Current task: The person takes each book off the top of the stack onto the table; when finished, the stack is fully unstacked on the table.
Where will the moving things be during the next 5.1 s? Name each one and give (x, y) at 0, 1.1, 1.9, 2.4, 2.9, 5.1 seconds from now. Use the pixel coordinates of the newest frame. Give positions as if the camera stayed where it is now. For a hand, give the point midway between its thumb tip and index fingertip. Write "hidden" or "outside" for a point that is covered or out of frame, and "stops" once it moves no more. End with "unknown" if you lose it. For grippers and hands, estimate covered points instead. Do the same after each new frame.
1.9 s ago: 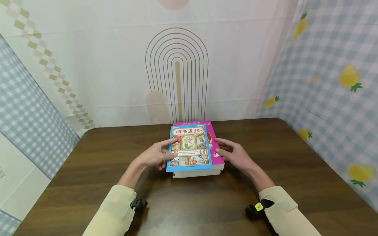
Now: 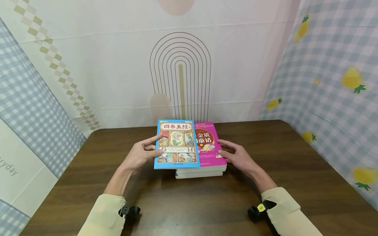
blue-bordered illustrated book: (177, 143) (149, 139) (135, 147) (130, 154) (126, 156) hidden
left hand: (164, 143) (136, 138) (122, 147) (119, 153) (113, 158) unknown

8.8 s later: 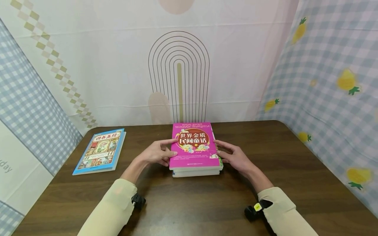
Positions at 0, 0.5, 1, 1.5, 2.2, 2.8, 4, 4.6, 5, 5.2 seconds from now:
magenta fairy tale book: (194, 145) (190, 146) (191, 146) (190, 147) (189, 147) (188, 145) (183, 139) (176, 135) (167, 133) (162, 132)
left hand: (179, 146) (175, 147) (175, 147) (175, 147) (174, 146) (173, 144) (167, 136) (159, 133) (151, 131) (146, 130)

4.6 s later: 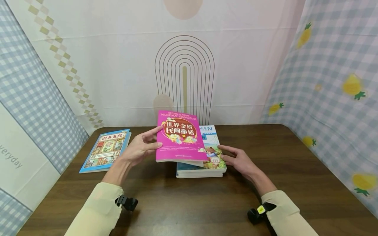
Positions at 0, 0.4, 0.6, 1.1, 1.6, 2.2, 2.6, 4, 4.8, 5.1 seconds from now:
magenta fairy tale book: (180, 136) (171, 134) (167, 133) (155, 133) (150, 138) (151, 144) (150, 149) stops
left hand: (164, 134) (156, 132) (151, 131) (139, 131) (134, 136) (136, 141) (135, 146) (137, 150) (135, 152) (139, 145)

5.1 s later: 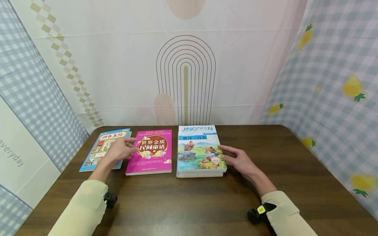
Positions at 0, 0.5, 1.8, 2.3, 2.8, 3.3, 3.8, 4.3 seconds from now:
white and blue JINGDIAN poetry book: (200, 147) (200, 147) (200, 147) (202, 148) (205, 149) (207, 150) stops
left hand: (139, 145) (154, 146) (178, 151) (180, 151) (182, 153) stops

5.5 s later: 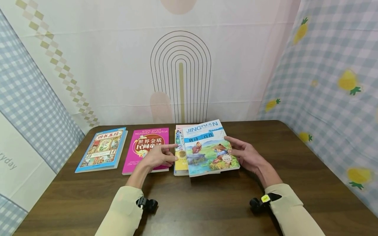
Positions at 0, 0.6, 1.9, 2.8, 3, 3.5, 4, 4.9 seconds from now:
white and blue JINGDIAN poetry book: (209, 147) (217, 142) (245, 137) (242, 146) (241, 146) (240, 147) stops
right hand: (228, 143) (236, 138) (264, 133) (259, 142) (258, 143) (257, 145) (257, 146) (244, 136)

